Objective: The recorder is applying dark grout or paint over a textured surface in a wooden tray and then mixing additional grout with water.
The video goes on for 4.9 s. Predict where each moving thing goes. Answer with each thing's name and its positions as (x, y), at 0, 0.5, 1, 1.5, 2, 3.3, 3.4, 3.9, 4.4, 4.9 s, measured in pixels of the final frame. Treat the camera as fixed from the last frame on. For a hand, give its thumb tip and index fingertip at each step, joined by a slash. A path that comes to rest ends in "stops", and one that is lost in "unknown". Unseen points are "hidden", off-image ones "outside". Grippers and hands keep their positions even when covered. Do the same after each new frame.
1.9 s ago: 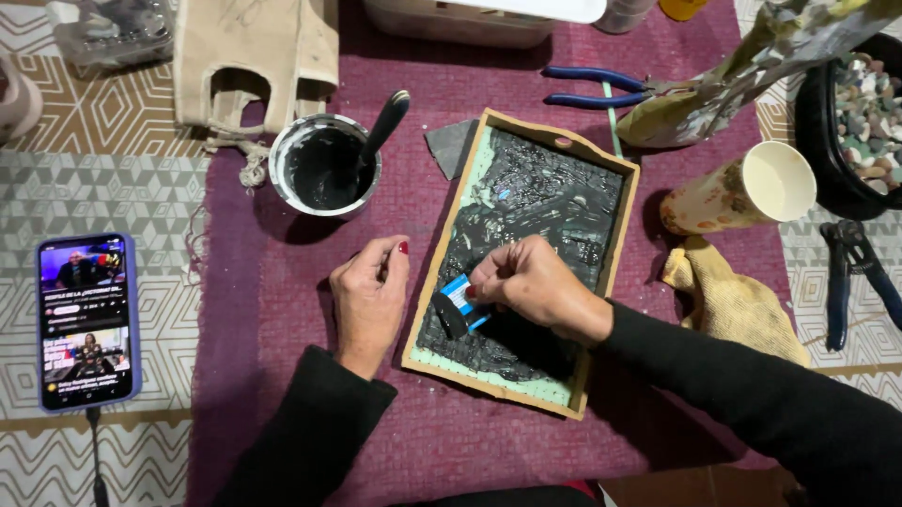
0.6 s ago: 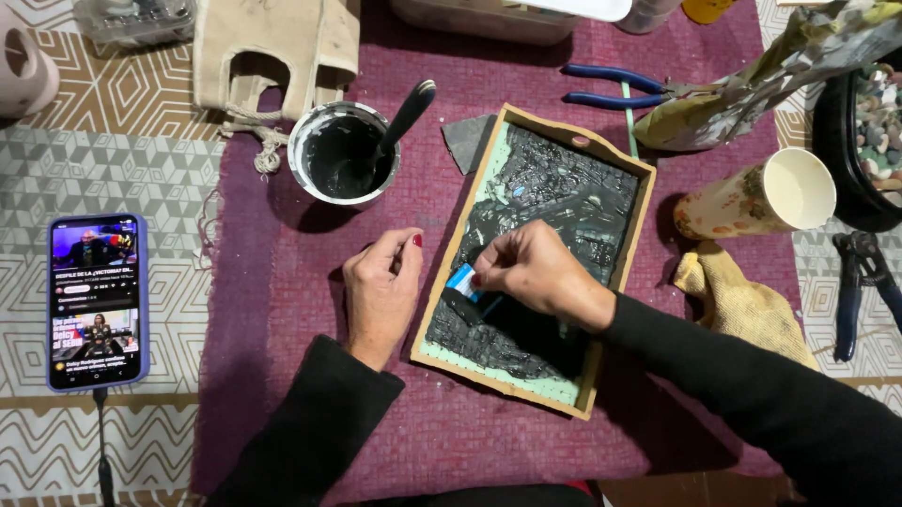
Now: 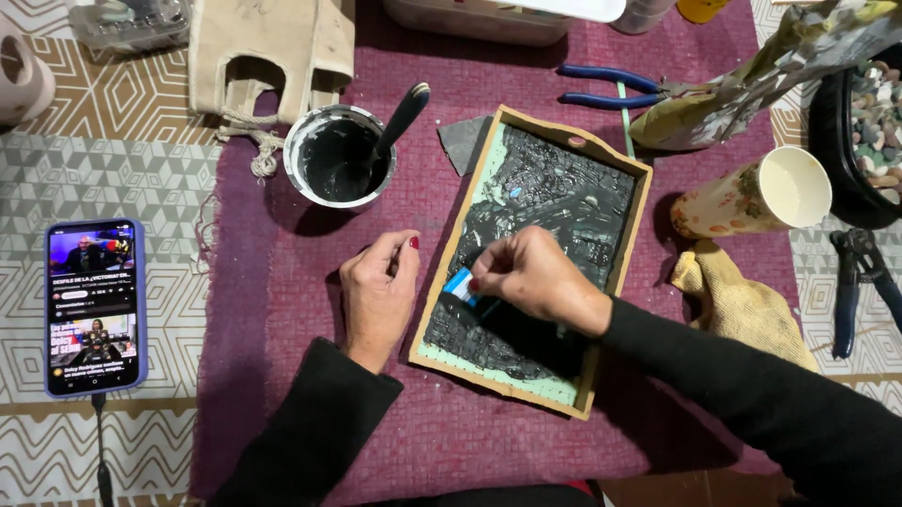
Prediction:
small blue plastic spreader card: (468, 292) (455, 317) (444, 329) (444, 332) (443, 328) (481, 223) (481, 222) (493, 233) (484, 210) (510, 173)
right hand: (473, 287)/(476, 289) (463, 314)/(467, 312) (462, 327)/(461, 327) (457, 332)/(461, 330) (457, 332)/(461, 327) (489, 219)/(495, 212) (492, 215)/(495, 211) (499, 226)/(501, 221) (489, 202)/(493, 199) (519, 164)/(518, 160)

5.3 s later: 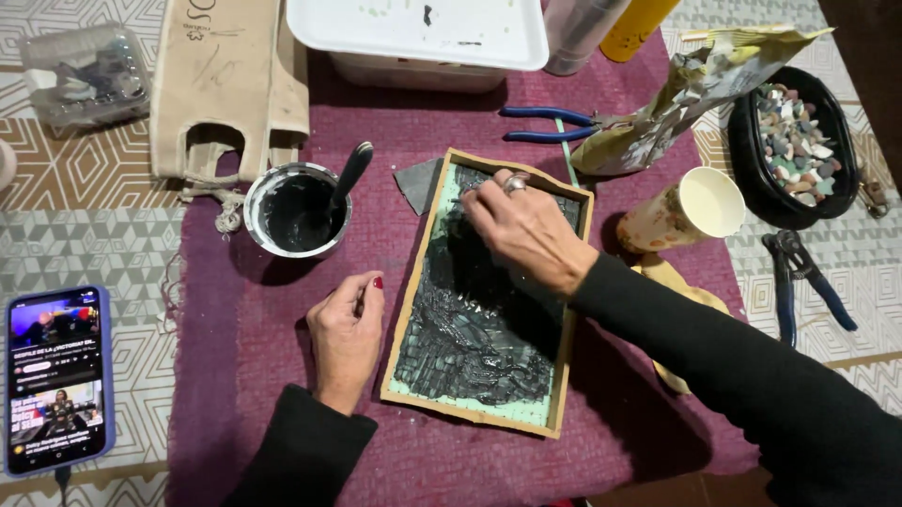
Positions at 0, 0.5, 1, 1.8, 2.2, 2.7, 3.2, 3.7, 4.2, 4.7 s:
small blue plastic spreader card: (467, 211) (448, 227) (450, 250) (533, 226) (505, 180) (476, 202) (469, 98) (464, 2) outside outside
yellow and white grout powder bag: (676, 101) (676, 101) (676, 101) (676, 101) (676, 101) (676, 101) (676, 101) (676, 101) (676, 101) (707, 90)
left hand: (374, 282)/(382, 277) (374, 284)/(382, 277) (371, 284)/(380, 276) (371, 286)/(379, 281) (370, 284)/(379, 277) (375, 287)/(382, 280) (365, 290)/(364, 276) (317, 280)/(273, 256) (601, 203)/(657, 151) (718, 32)/(715, 49)
right hand: (477, 203)/(477, 200) (464, 246)/(468, 245) (476, 261)/(482, 266) (555, 216)/(544, 222) (510, 169)/(511, 170) (492, 191)/(490, 192) (459, 9)/(462, 13) (464, 46)/(459, 39) (816, 72)/(853, 18) (626, 260)/(626, 223)

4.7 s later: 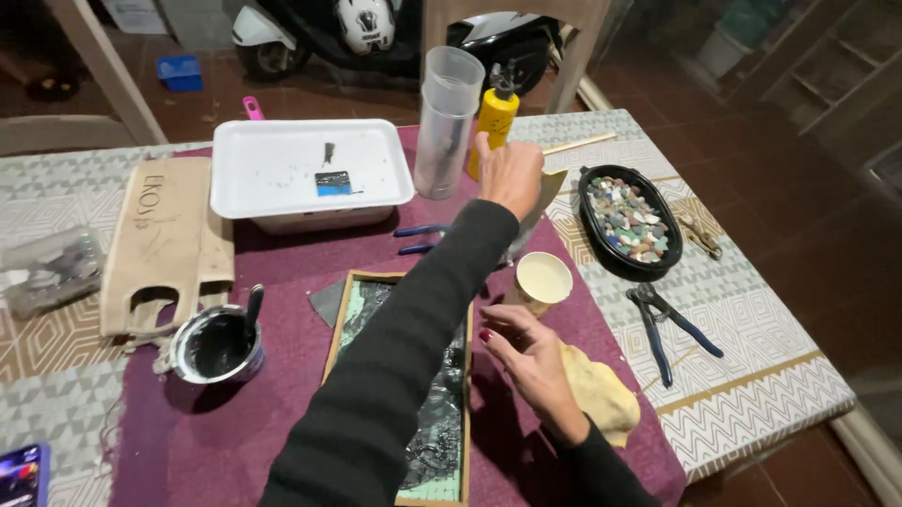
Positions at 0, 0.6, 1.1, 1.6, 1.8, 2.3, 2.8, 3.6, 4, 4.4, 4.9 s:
yellow and white grout powder bag: (536, 201) (495, 165) (306, 174) (253, 233) (245, 233) (240, 231) (234, 238) (238, 241) (269, 237) (282, 230) (280, 213)
left hand: (525, 165)/(527, 176) (492, 40)/(494, 22) (189, 200)/(190, 195) (162, 306)/(160, 295) (164, 312)/(163, 296) (159, 332)/(153, 309) (159, 335)/(149, 314) (160, 329)/(161, 320) (166, 289)/(167, 266) (185, 237)/(199, 229) (179, 177)/(200, 194)
right hand: (488, 341)/(482, 312) (456, 258)/(410, 238) (378, 212)/(381, 207) (304, 225)/(316, 217) (296, 226)/(307, 216) (290, 228)/(291, 202) (280, 235)/(279, 203) (278, 238)/(279, 211) (312, 238)/(319, 230) (319, 234)/(323, 254) (322, 231)/(308, 241)

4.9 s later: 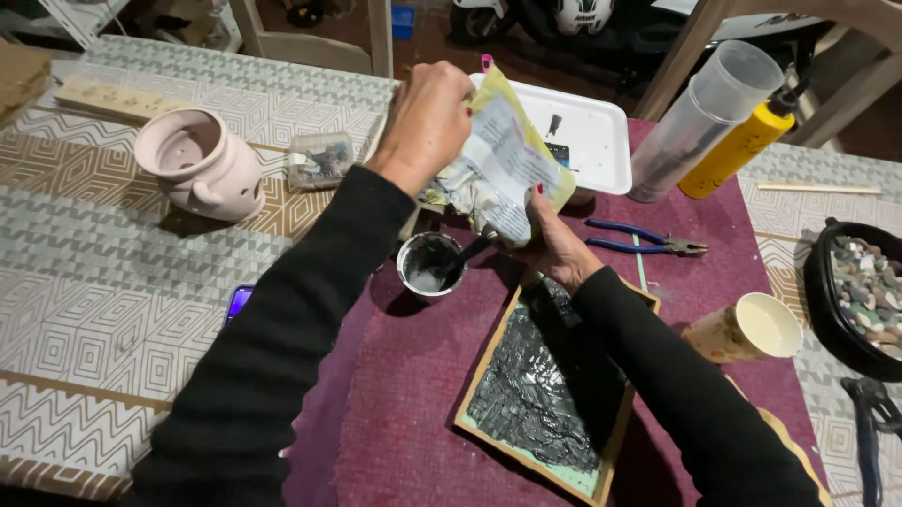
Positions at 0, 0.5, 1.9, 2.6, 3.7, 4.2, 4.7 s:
yellow and white grout powder bag: (503, 162) (486, 172) (499, 176) (568, 159) (776, 249) (797, 255) (784, 252)
left hand: (453, 104)/(463, 123) (452, 116)/(466, 119) (498, 101)/(515, 107) (611, 65)/(620, 61) (828, 179)/(842, 187) (842, 205)/(858, 188) (873, 210)/(832, 197)
right hand: (537, 189)/(510, 196) (526, 186)/(492, 202) (528, 193)/(492, 196) (626, 201)/(552, 189) (710, 336)/(841, 345) (708, 340)/(833, 341) (712, 344)/(819, 332)

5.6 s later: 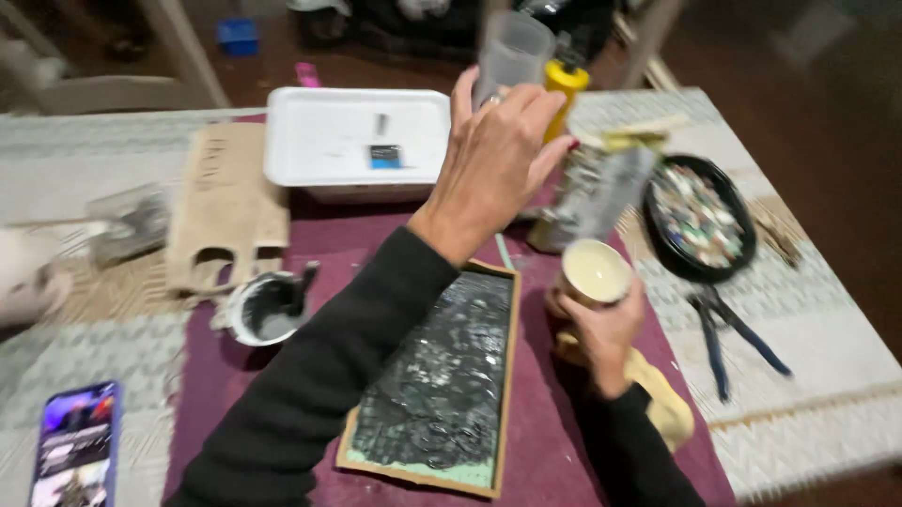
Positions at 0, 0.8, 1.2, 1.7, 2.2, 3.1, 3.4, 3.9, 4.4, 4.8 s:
patterned paper cup of water: (592, 277) (402, 260) (371, 268) (332, 279) (304, 287) (285, 294) (281, 296) (289, 288) (352, 273) (406, 278)
plastic tub of black grout with spoon: (268, 310) (279, 309) (281, 328) (293, 325) (301, 324) (295, 325) (292, 326) (296, 326) (297, 335) (294, 345)
left hand: (564, 138)/(559, 98) (283, 356)/(204, 274) (306, 346)/(215, 314) (308, 344)/(240, 317) (323, 359)/(248, 312) (323, 344)/(251, 312) (323, 340)/(250, 311) (327, 334)/(260, 307) (306, 344)/(243, 322) (302, 341)/(237, 329)
right hand: (563, 296)/(616, 266) (376, 312)/(412, 220) (353, 318)/(378, 230) (313, 331)/(326, 240) (291, 333)/(292, 248) (280, 337)/(266, 255) (275, 340)/(262, 257) (282, 331)/(276, 248) (333, 327)/(352, 230) (386, 330)/(415, 239)

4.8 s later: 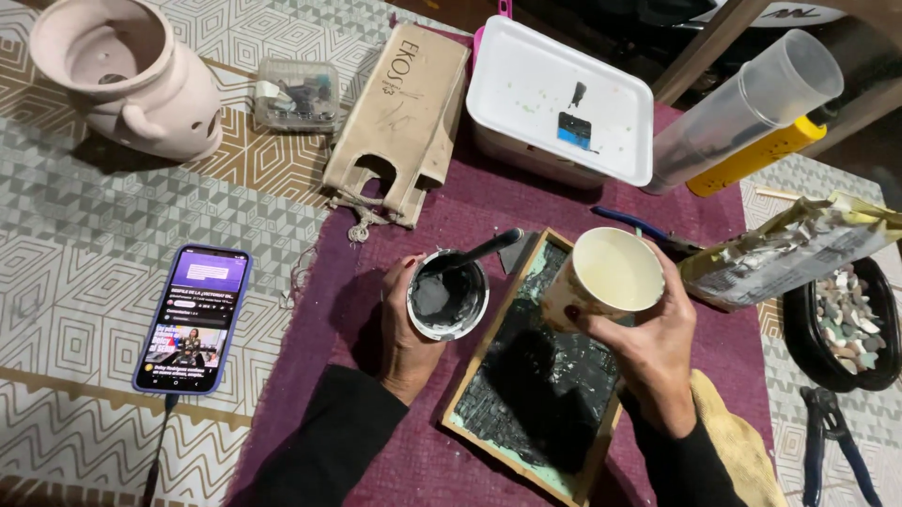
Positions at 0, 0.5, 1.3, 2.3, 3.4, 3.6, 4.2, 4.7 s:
patterned paper cup of water: (607, 279) (735, 323) (741, 339) (804, 444) (775, 422) (782, 423) (777, 355) (727, 346)
plastic tub of black grout with spoon: (448, 294) (433, 282) (476, 303) (666, 396) (671, 392) (673, 394) (642, 411) (472, 337)
left hand: (459, 294)/(417, 261) (454, 313)/(407, 257) (500, 342)/(457, 267) (678, 440)/(649, 345) (668, 434)/(658, 344) (662, 431)/(659, 346) (637, 437)/(637, 354) (479, 376)/(447, 291)
right hand: (564, 322)/(634, 243) (700, 347)/(767, 305) (708, 354)/(778, 330) (744, 476)/(844, 407) (733, 467)/(818, 383) (736, 468)/(822, 384) (734, 378)/(818, 340) (699, 362)/(789, 341)

